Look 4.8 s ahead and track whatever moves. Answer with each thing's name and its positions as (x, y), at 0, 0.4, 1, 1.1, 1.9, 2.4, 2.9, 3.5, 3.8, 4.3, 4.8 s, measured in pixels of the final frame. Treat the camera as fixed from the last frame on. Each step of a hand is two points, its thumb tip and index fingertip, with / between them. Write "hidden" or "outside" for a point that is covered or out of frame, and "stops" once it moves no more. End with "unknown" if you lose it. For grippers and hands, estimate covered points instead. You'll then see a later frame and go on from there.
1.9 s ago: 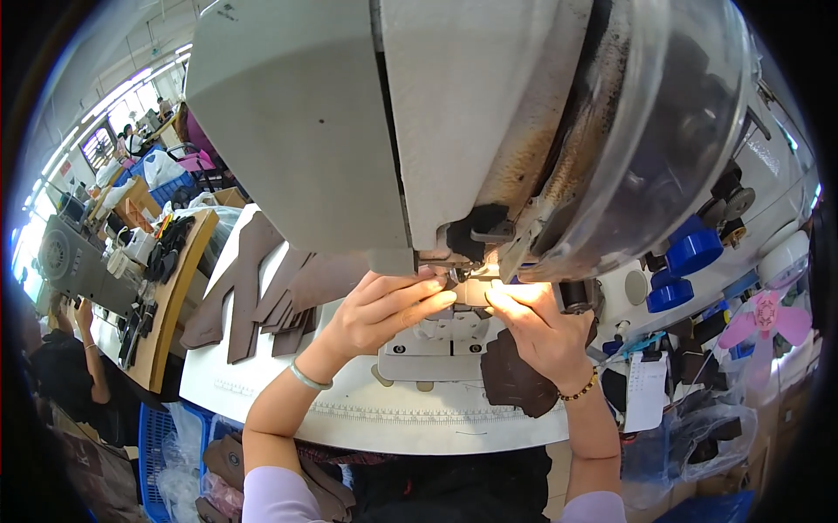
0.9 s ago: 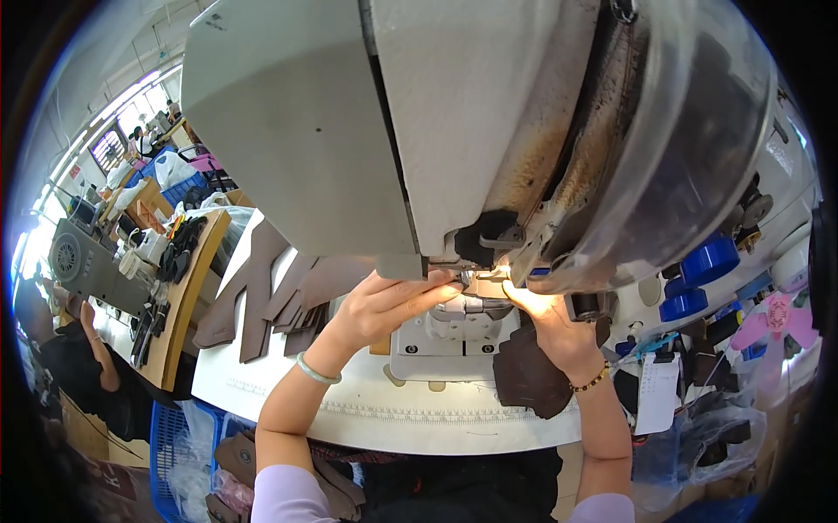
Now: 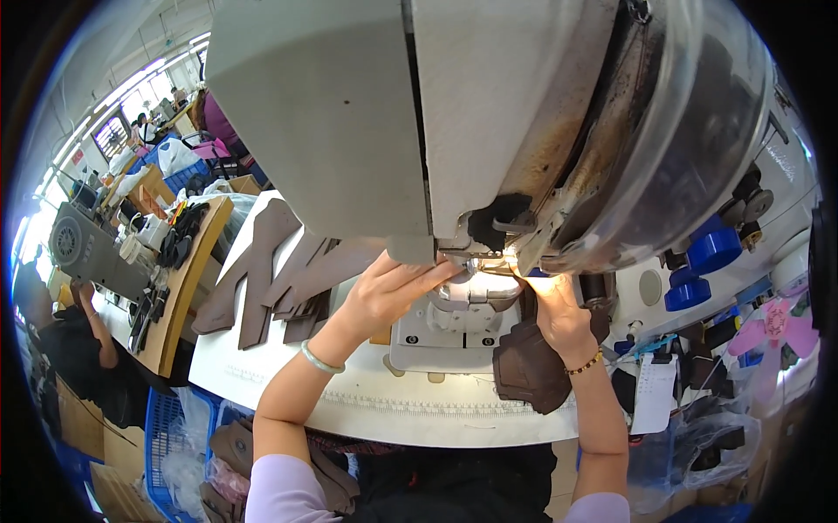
brown leather shoe upper with round badge and grey lining: (487, 282) (486, 282) (465, 228) (438, 231) (336, 237) (296, 253) (286, 313) (279, 422) (339, 451) (443, 445) (468, 424)
left hand: (427, 282)/(449, 264) (428, 281)/(451, 263) (433, 249)/(427, 205) (407, 253)/(399, 212) (335, 160)/(332, 144) (400, 171)/(402, 159) (241, 290)/(248, 277) (253, 456)/(253, 426) (350, 493)/(362, 479) outside/(462, 498) (382, 448)/(408, 431)
right hand: (533, 302)/(533, 281) (533, 292)/(527, 279) (565, 264)/(551, 240) (553, 261)/(543, 235) (714, 466)/(724, 472) (683, 424)/(688, 421) (648, 412)/(637, 412) (384, 483)/(332, 409) (399, 474)/(374, 452) (517, 494)/(508, 466) (526, 468)/(519, 431)

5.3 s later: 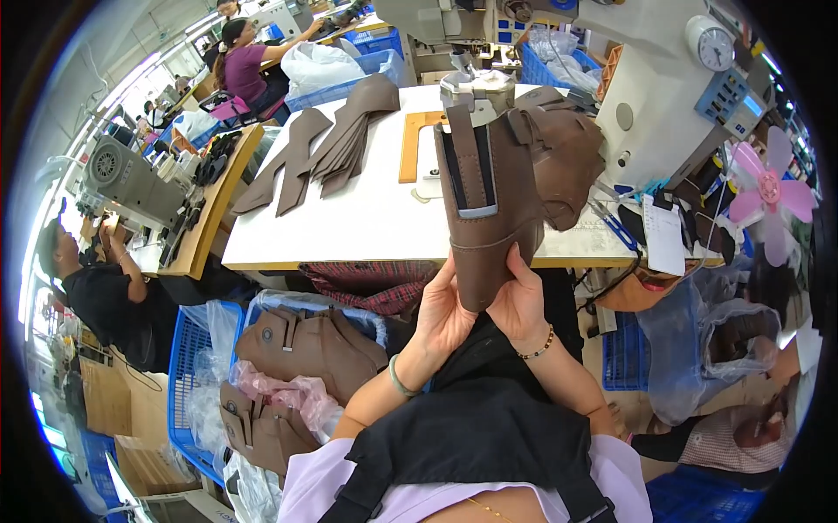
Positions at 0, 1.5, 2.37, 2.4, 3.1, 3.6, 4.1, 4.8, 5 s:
brown leather shoe upper with round badge and grey lining: (484, 212) (464, 210) (466, 212) (465, 213) (445, 269) (446, 287) (441, 290) (461, 302) (459, 302)
left hand: (447, 255)/(474, 244) (427, 249)/(457, 237) (412, 291)/(429, 318) (419, 301)/(427, 342) (417, 271)/(409, 235) (420, 293)/(419, 264) (433, 322)/(432, 281) (431, 348)/(444, 322) (432, 345)/(446, 323)
right hand: (512, 244)/(486, 224) (499, 243)/(472, 225) (496, 253)/(495, 222) (496, 253)/(496, 222) (489, 280)/(487, 250) (468, 301)/(465, 285) (475, 303)/(454, 294) (466, 361)/(454, 322) (467, 362)/(456, 320)

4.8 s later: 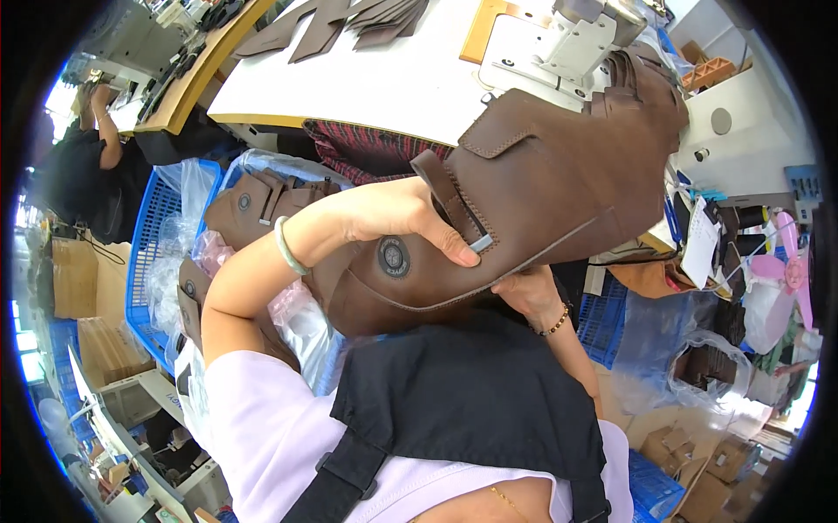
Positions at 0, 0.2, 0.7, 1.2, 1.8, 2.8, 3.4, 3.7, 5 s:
brown leather shoe upper with round badge and grey lining: (511, 222) (509, 222) (509, 237) (515, 250) (411, 197) (421, 170) (422, 167) (425, 164) (488, 131)
left hand: (466, 271)/(481, 240) (469, 267)/(484, 241) (462, 284)/(475, 257) (465, 300)/(468, 272) (408, 240)/(402, 201) (409, 223)/(416, 192) (405, 220)/(415, 190) (400, 222)/(412, 191) (385, 170)/(399, 78)
right hand: (490, 293)/(491, 243) (491, 295)/(495, 241) (471, 301)/(475, 252) (485, 296)/(483, 244) (483, 234)/(522, 241) (447, 235)/(451, 239) (440, 242)/(450, 240) (437, 241)/(451, 243) (530, 203)/(541, 164)

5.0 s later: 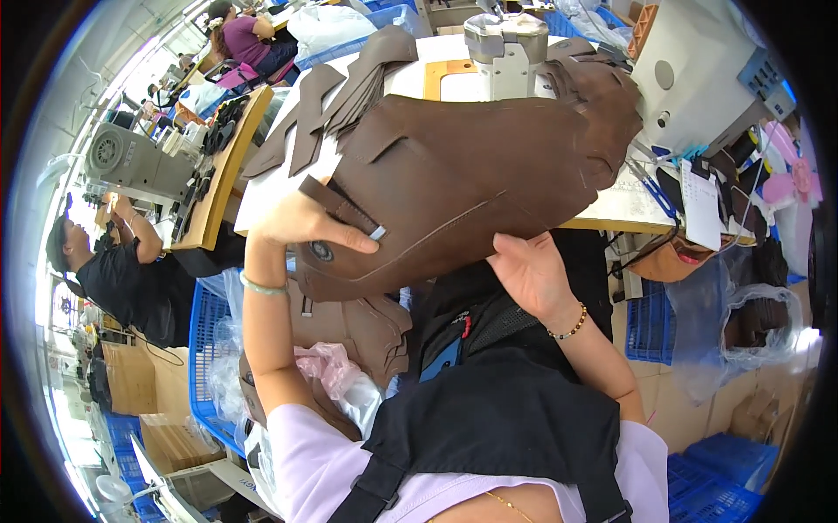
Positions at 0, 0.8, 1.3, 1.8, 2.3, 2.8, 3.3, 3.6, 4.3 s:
brown leather shoe upper with round badge and grey lining: (445, 196) (473, 160) (458, 158) (456, 160) (456, 159) (450, 159) (444, 160) (425, 154) (391, 96)
left hand: (373, 253)/(367, 175) (419, 220)/(449, 188) (415, 204)/(431, 182) (421, 205)/(442, 179) (426, 204)/(449, 178) (416, 205)/(440, 180) (412, 206)/(431, 182) (369, 194)/(396, 166) (364, 130)/(385, 108)
right hand: (501, 242)/(498, 206) (520, 202)/(495, 178) (544, 181)/(510, 160) (518, 183)/(483, 169) (512, 181)/(480, 167) (515, 181)/(483, 166) (517, 181)/(486, 164) (513, 171)/(481, 157) (449, 106)/(416, 100)

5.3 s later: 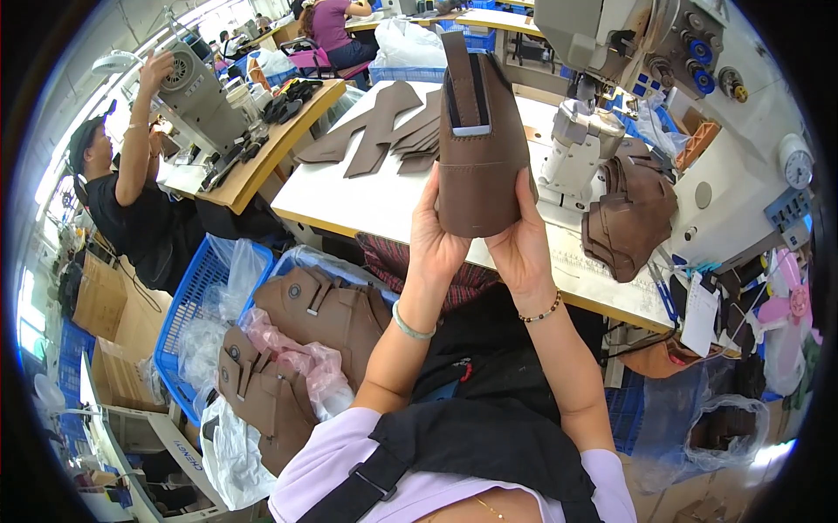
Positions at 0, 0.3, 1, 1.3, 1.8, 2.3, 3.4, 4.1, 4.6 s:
brown leather shoe upper with round badge and grey lining: (479, 144) (480, 143) (461, 149) (419, 157) (427, 162) (442, 165) (439, 166) (433, 167) (382, 173)
left hand: (431, 169)/(453, 156) (435, 170)/(457, 158) (403, 173)/(424, 155) (381, 189)/(381, 169) (340, 189)/(353, 169) (326, 194)/(341, 173) (330, 191)/(344, 169) (338, 191)/(349, 171) (379, 187)/(374, 169)
right hand: (531, 177)/(507, 159) (532, 178)/(508, 159) (535, 179)/(510, 161) (535, 181)/(517, 166) (508, 202)/(509, 175) (498, 219)/(508, 185) (524, 211)/(521, 184) (531, 210)/(524, 183) (471, 304)/(459, 300)

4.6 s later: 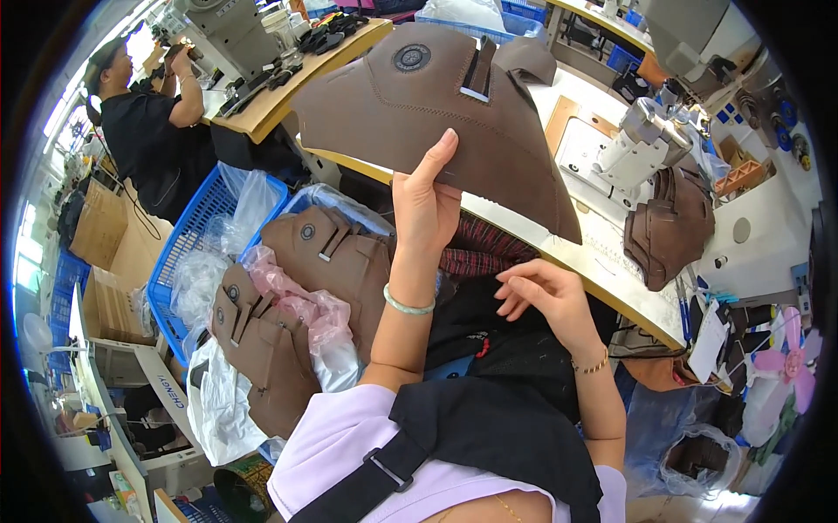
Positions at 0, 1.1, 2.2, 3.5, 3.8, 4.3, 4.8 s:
brown leather shoe upper with round badge and grey lining: (452, 120) (527, 167) (547, 356) (541, 364) stops
left hand: (447, 136)/(441, 115) (489, 176)/(459, 105) (518, 324)/(527, 311) (539, 339)/(533, 321) (540, 327)/(556, 301) (533, 346)/(537, 329) (534, 350)/(536, 335)
right hand: (516, 283)/(500, 275) (607, 182)/(587, 158) (577, 320)/(563, 316) (571, 332)/(550, 323) (573, 330)/(553, 321) (572, 333)/(555, 327) (571, 334)/(553, 329)

